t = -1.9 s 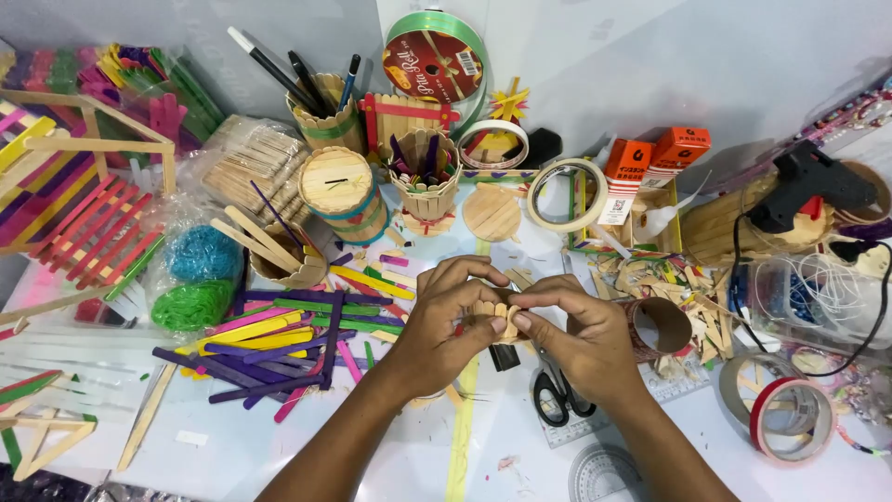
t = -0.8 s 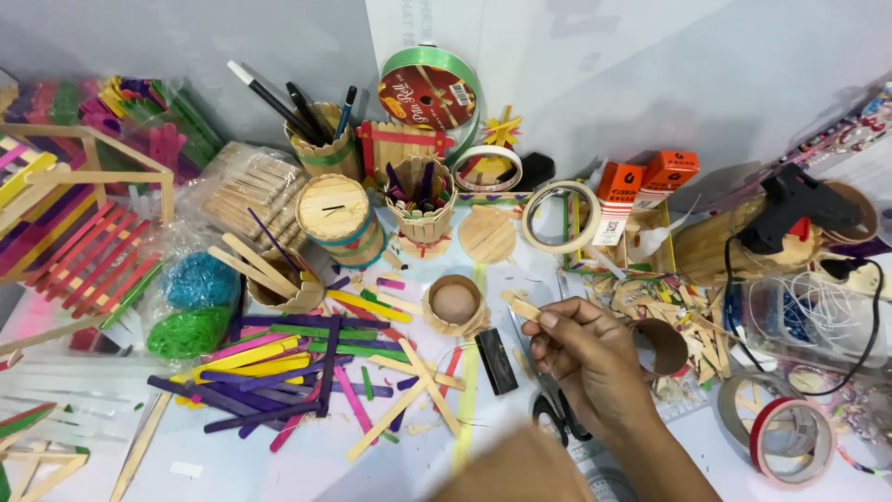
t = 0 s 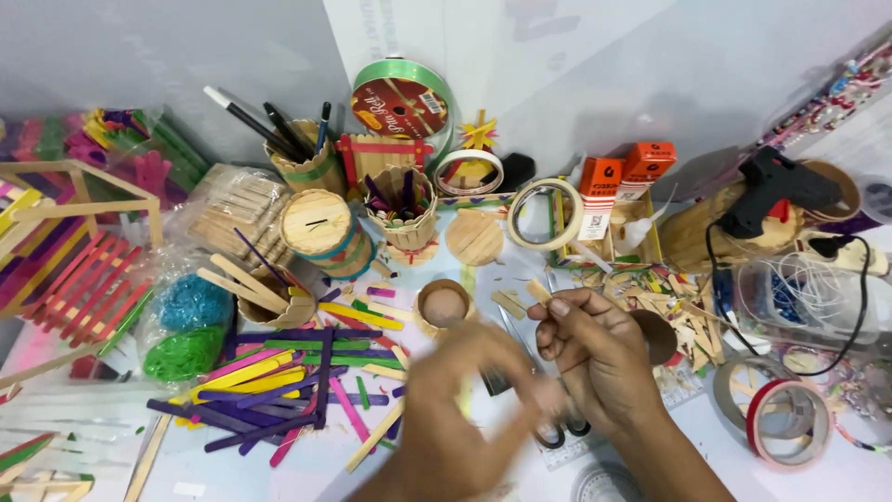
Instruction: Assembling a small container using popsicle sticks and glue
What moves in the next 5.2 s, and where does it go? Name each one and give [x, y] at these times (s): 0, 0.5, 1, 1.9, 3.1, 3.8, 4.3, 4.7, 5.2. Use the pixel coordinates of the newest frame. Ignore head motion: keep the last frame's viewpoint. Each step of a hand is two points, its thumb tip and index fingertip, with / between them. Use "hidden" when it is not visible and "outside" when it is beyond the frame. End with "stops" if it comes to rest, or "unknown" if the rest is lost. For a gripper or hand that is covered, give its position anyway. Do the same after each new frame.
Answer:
small paper cup clad in popsicle sticks: [443, 305] [443, 305] [443, 305] [435, 299] [420, 302] [421, 302] [421, 303] [420, 304] [435, 310]
short plain popsicle stick piece: [539, 293] [506, 311] [504, 317] hidden hidden hidden hidden hidden hidden
flat black rectangular block: [495, 376] [495, 376] [495, 376] [495, 376] [482, 389] [493, 407] stops
left hand: [555, 384]/[534, 398] [503, 318]/[508, 317] [505, 325]/[504, 325] [432, 323]/[439, 317] [407, 328]/[420, 323] [404, 328]/[418, 320] [405, 330]/[420, 312] [405, 333]/[421, 313] [422, 321]/[435, 273]
right hand: [555, 309]/[558, 309] [518, 329]/[513, 326] [510, 336]/[508, 338] [528, 357]/[518, 346] [480, 347]/[480, 346] [482, 362]/[483, 355] [489, 320]/[481, 322] [486, 334]/[482, 332] [467, 318]/[456, 290]

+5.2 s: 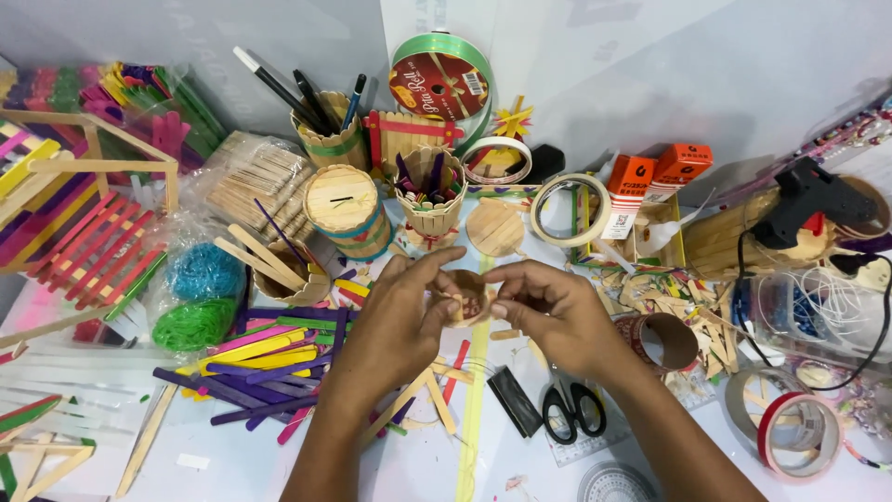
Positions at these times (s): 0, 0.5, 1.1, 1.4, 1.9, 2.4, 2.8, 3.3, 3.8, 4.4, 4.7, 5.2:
short plain popsicle stick piece: hidden hidden hidden hidden hidden hidden [511, 282] [491, 267] [487, 268] [488, 268] [486, 266] hidden
short plain popsicle stick piece: hidden hidden hidden hidden hidden hidden hidden hidden [500, 270] [499, 270] [512, 274] [516, 262]
left hand: [447, 309]/[464, 261] [464, 309]/[459, 232] [466, 309]/[452, 221] [466, 305]/[453, 218] [434, 320]/[463, 294] [443, 298]/[462, 269] [469, 301]/[483, 280] [478, 279]/[483, 269] [487, 280]/[484, 273] [488, 281]/[485, 273] [487, 280]/[483, 274] [455, 285]/[463, 266]
right hand: [492, 309]/[482, 280] [483, 300]/[478, 290] [482, 306]/[474, 290] [482, 305]/[475, 290] [560, 262]/[552, 254] [534, 278]/[537, 275] [525, 287]/[527, 283] [517, 272]/[513, 257] [506, 265]/[503, 252] [503, 265]/[502, 253] [513, 262]/[507, 238] [516, 266]/[515, 262]

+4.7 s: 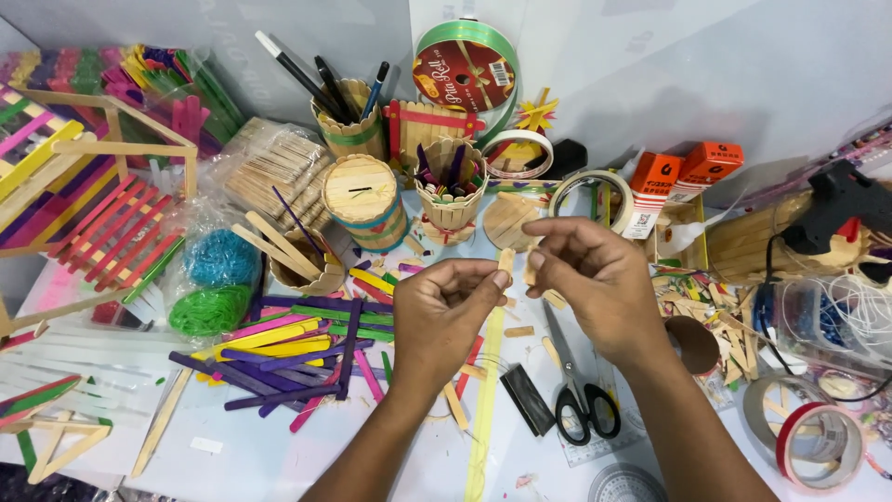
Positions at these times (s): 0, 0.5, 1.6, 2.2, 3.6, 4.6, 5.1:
small paper cup clad in popsicle sticks: hidden [469, 295] [485, 284] [509, 275] [510, 286] stops
short plain popsicle stick piece: [531, 271] [534, 258] [520, 307] [558, 294] [534, 297] [531, 309] [530, 309]
left hand: [505, 276]/[501, 270] [472, 280]/[481, 261] [499, 307]/[468, 211] [525, 315]/[520, 254] [509, 326]/[529, 274] [507, 337]/[531, 263] [501, 325]/[521, 236]
right hand: [532, 259]/[527, 234] [534, 262]/[533, 259] [519, 299]/[512, 300] [551, 273]/[551, 253] [536, 304]/[529, 278] [534, 321]/[537, 219] [532, 314]/[532, 233]

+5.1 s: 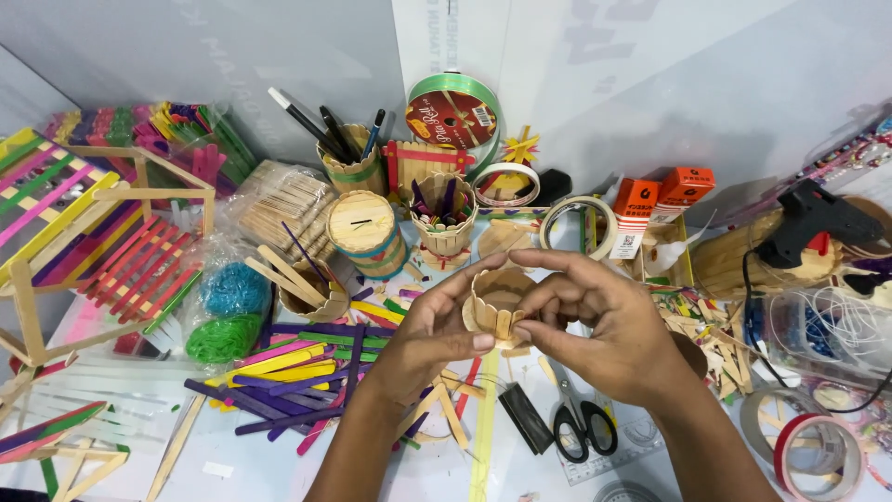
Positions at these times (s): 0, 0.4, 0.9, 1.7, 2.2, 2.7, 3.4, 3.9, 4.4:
left hand: [489, 341]/[507, 260] [491, 308]/[489, 266] [504, 329]/[496, 323] [503, 328]/[500, 328] [507, 330]/[500, 329] [490, 311]/[486, 313] [493, 316]/[489, 311] [468, 297]/[471, 243] [450, 272]/[521, 287]
right hand: [518, 331]/[514, 256] [519, 324]/[511, 254] [510, 335]/[494, 267] [514, 334]/[498, 252] [513, 336]/[497, 257] [519, 357]/[502, 267] [505, 361]/[492, 294] [510, 339]/[516, 325] [515, 344]/[520, 335]

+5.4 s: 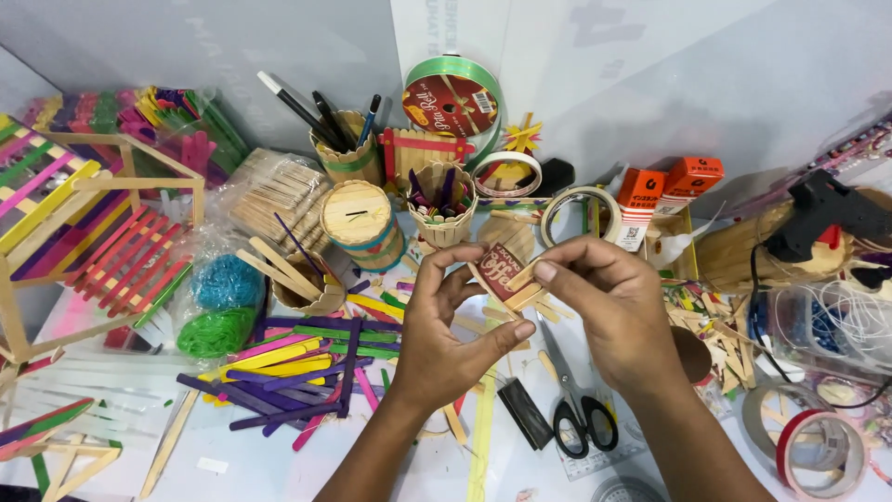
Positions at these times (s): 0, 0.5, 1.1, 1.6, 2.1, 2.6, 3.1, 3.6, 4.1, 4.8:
small paper cup clad in popsicle sticks: [509, 279] [499, 280] [503, 286] [506, 292] [533, 297] [525, 311] [527, 318] [523, 315] [516, 310] [509, 306]
short plain popsicle stick piece: [524, 279] [512, 289] [520, 293] [521, 299] [536, 305] [531, 322] [527, 321] [523, 321] [508, 314] [513, 309]
left hand: [529, 324]/[483, 258] [529, 324]/[467, 261] [540, 333]/[476, 265] [542, 340]/[481, 267] [523, 321]/[524, 285] [519, 325]/[515, 322] [529, 338]/[517, 331] [515, 323]/[505, 329] [498, 306]/[498, 312] [516, 332]/[494, 291]
right hand: [540, 272]/[543, 265] [517, 281]/[517, 272] [518, 304]/[517, 292] [519, 310]/[516, 300] [531, 318]/[536, 319] [524, 335]/[529, 333] [519, 345]/[536, 345] [519, 338]/[522, 325] [522, 333]/[502, 277] [519, 325]/[505, 286]

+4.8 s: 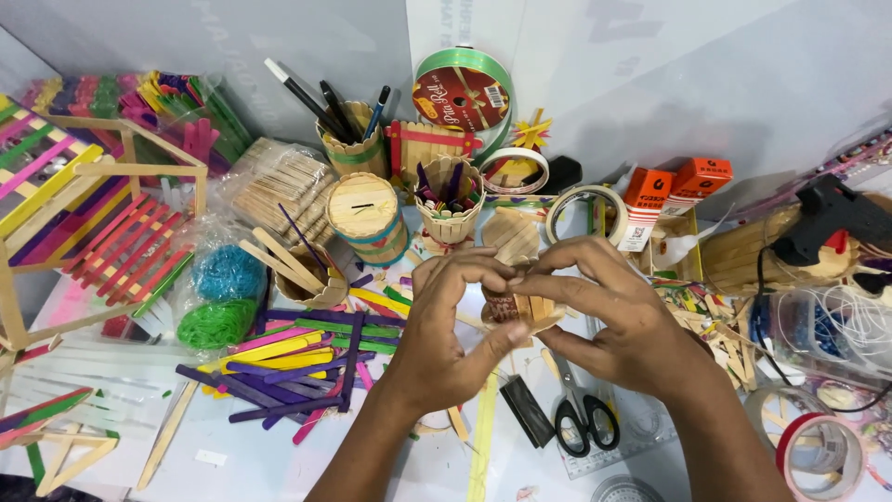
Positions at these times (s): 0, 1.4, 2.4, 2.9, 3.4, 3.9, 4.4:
left hand: [525, 331]/[503, 289] [532, 331]/[513, 298] [531, 337]/[519, 287] [528, 332]/[516, 285] [531, 332]/[513, 289] [529, 328]/[514, 289] [525, 324]/[524, 282]
right hand: [528, 323]/[515, 284] [534, 310]/[522, 276] [560, 311]/[560, 308] [549, 292]/[527, 285] [530, 296]/[524, 290] [534, 297]/[523, 283] [534, 295]/[516, 260]

